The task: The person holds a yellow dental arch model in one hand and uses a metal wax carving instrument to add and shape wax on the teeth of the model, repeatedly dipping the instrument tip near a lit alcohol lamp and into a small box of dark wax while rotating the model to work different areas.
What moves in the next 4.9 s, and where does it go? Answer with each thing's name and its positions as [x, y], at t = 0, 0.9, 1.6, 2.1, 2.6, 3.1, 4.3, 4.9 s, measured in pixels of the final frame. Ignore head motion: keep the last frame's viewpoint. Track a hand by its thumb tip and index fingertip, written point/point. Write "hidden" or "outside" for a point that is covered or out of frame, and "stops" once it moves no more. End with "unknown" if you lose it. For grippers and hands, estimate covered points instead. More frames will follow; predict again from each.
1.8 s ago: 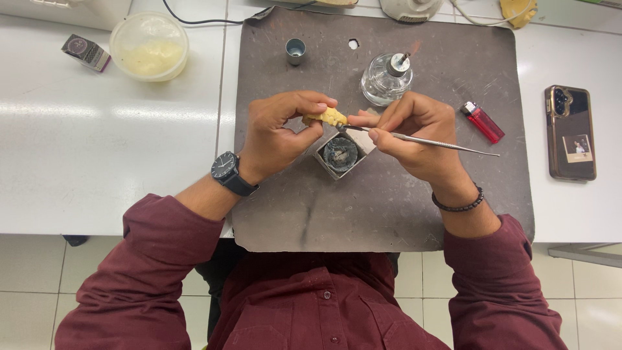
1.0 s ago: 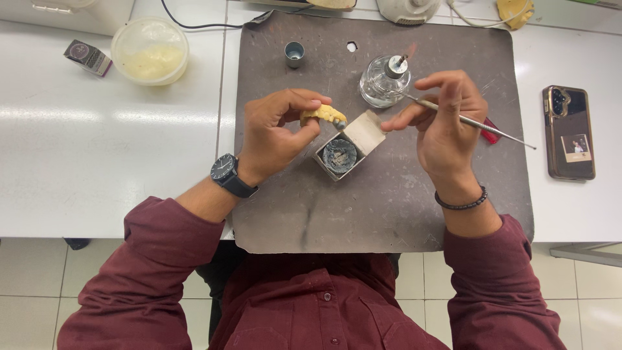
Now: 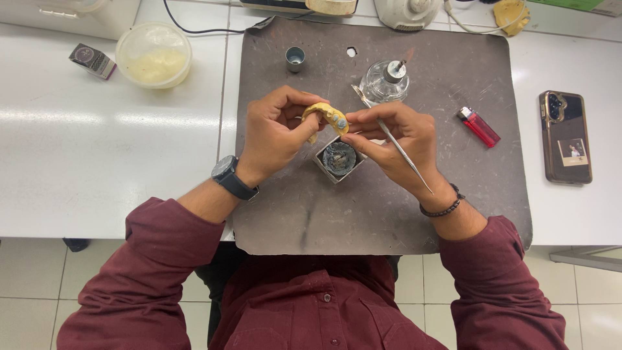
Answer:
yellow dental arch model: [328, 114] [329, 117] [330, 116] [330, 116] [327, 108] [325, 104] [324, 103] [314, 97]
metal wax carving instrument: [393, 139] [393, 140] [393, 139] [393, 138] [443, 137] [441, 109] [435, 103] [408, 148]
left hand: [317, 114]/[318, 101] [317, 120]/[312, 113] [320, 120]/[314, 112] [320, 119]/[315, 111] [316, 112]/[319, 100] [314, 108]/[315, 94] [313, 108]/[315, 93] [310, 102]/[311, 87]
right hand: [350, 135]/[359, 115] [353, 131]/[361, 115] [353, 131]/[362, 114] [353, 128]/[362, 114] [419, 97]/[389, 99] [415, 80]/[429, 84] [415, 79]/[427, 81] [367, 147]/[382, 144]

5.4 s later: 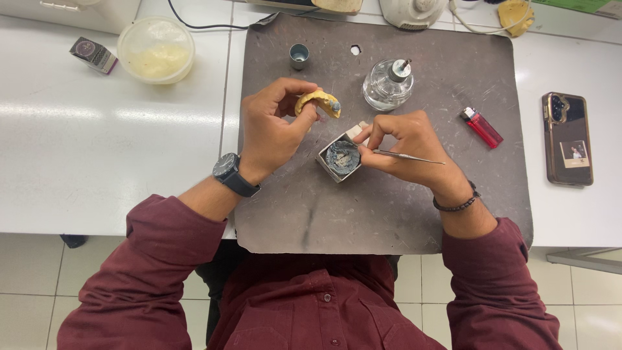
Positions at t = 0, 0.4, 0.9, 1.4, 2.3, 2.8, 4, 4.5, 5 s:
yellow dental arch model: [319, 98] [323, 101] [336, 113] [337, 114] [336, 114] [327, 107] [318, 95] [317, 96] [318, 86]
metal wax carving instrument: [398, 155] [433, 135] [421, 143] [418, 144] [421, 143] [457, 112] [454, 102] [454, 102] [405, 155]
left hand: [314, 103]/[316, 88] [317, 110]/[322, 94] [323, 122]/[331, 108] [326, 125]/[333, 112] [325, 125]/[333, 112] [316, 114]/[322, 100] [308, 101]/[311, 87] [309, 103]/[311, 88] [308, 94]/[304, 82]
right hand: [359, 149]/[378, 150] [385, 126]/[398, 123] [379, 122]/[396, 126] [376, 123]/[391, 128] [379, 121]/[393, 125] [423, 82]/[440, 86] [433, 71]/[443, 76] [432, 72]/[442, 75] [364, 149]/[382, 151]

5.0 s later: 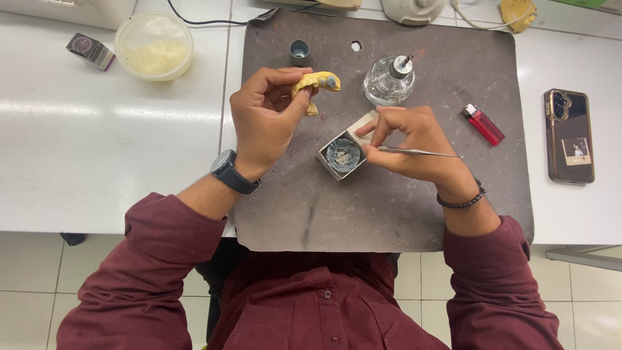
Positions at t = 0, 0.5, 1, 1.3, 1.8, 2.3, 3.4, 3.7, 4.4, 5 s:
yellow dental arch model: [318, 81] [319, 83] [337, 102] [341, 110] [342, 111] [341, 112] [340, 111] [341, 110] [334, 98] [326, 89]
metal wax carving instrument: [406, 151] [396, 153] [427, 125] [436, 135] [435, 137] [434, 137] [432, 137] [449, 122] [448, 98] [425, 142]
left hand: [307, 89]/[303, 77] [312, 95]/[305, 81] [331, 120]/[328, 102] [335, 128]/[334, 113] [336, 129]/[335, 114] [336, 129]/[336, 115] [335, 129]/[334, 114] [333, 127]/[332, 113] [329, 116]/[327, 101] [326, 107]/[321, 92]
right hand: [365, 146]/[383, 147] [358, 149]/[377, 148] [389, 114]/[401, 110] [390, 117]/[405, 119] [387, 119]/[403, 121] [387, 118]/[403, 121] [385, 117]/[400, 120] [406, 96]/[421, 102] [426, 74]/[434, 71] [378, 132]/[394, 135]

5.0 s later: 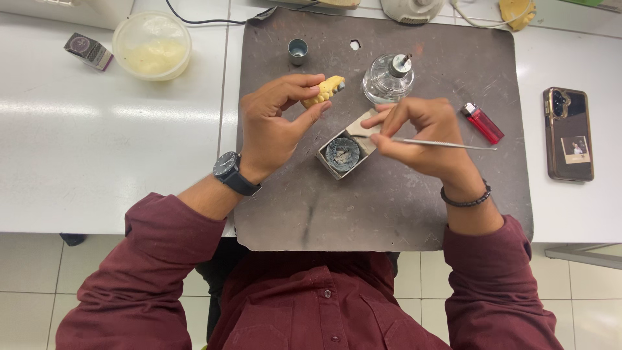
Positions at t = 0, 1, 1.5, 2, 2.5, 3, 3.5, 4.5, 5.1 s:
yellow dental arch model: [326, 89] [337, 100] [342, 111] stops
metal wax carving instrument: [424, 142] [436, 136] [439, 139] [437, 138] [437, 137] [437, 138] [437, 138] [439, 138] [446, 137]
left hand: [325, 107]/[320, 93] [330, 117]/[328, 103] [334, 129]/[334, 115] [334, 129]/[335, 115] unknown
right hand: [376, 132]/[393, 135] [388, 119]/[403, 119] [391, 116]/[408, 121] [389, 116]/[404, 121] [390, 115]/[405, 119] [389, 115]/[405, 120] [389, 115]/[405, 120] [390, 115]/[405, 120] [401, 110]/[416, 119]

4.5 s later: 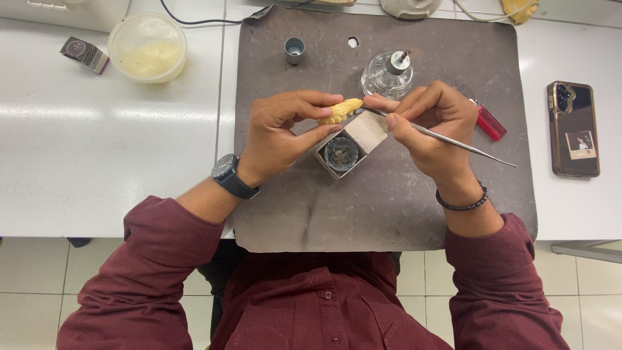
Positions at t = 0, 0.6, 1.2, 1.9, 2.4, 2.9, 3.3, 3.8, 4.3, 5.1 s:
yellow dental arch model: [341, 110] [341, 110] [335, 96] [330, 90] [328, 99] [310, 95] [312, 82] [306, 79] [307, 81] [335, 113]
metal wax carving instrument: [439, 136] [447, 135] [466, 101] [449, 96] [448, 97] [448, 98] [451, 103] [402, 154] [397, 153] [431, 137]
left hand: [332, 128]/[332, 114] [333, 127]/[333, 113] [323, 110]/[321, 92] [322, 105]/[321, 82] [327, 108]/[328, 87] [321, 102]/[320, 78] [307, 85]/[308, 67] [305, 81]/[308, 54] [310, 85]/[309, 62] [334, 120]/[343, 99]
right hand: [389, 113]/[404, 118] [401, 108]/[416, 117] [431, 70]/[446, 74] [425, 70]/[434, 68] [423, 71]/[433, 69] [424, 71]/[433, 70] [414, 79]/[425, 77] [362, 144]/[378, 148] [363, 145]/[379, 148] [382, 118]/[400, 122]

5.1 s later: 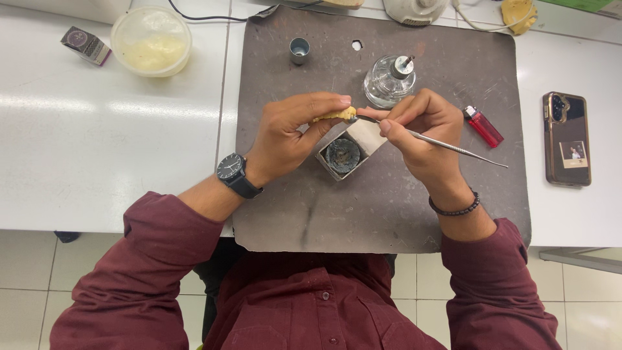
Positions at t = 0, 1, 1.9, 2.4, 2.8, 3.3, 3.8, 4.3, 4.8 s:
metal wax carving instrument: [431, 141] [428, 144] [430, 145] [426, 144] [430, 144] [429, 144] [431, 144] [460, 127] [429, 140]
left hand: [336, 121]/[346, 100] [337, 123]/[349, 105] [335, 124]/[348, 104] [333, 124]/[347, 103] [333, 123]/[346, 101] [334, 124]/[346, 101] [334, 123]/[346, 101] [332, 114]/[341, 93] [326, 108]/[336, 89]
right hand: [383, 120]/[401, 125] [376, 122]/[392, 128] [378, 121]/[394, 127] [375, 123]/[389, 129] [378, 120]/[392, 125] [378, 121]/[393, 125] [381, 119]/[394, 123] [438, 88]/[434, 100] [386, 109]/[382, 107]

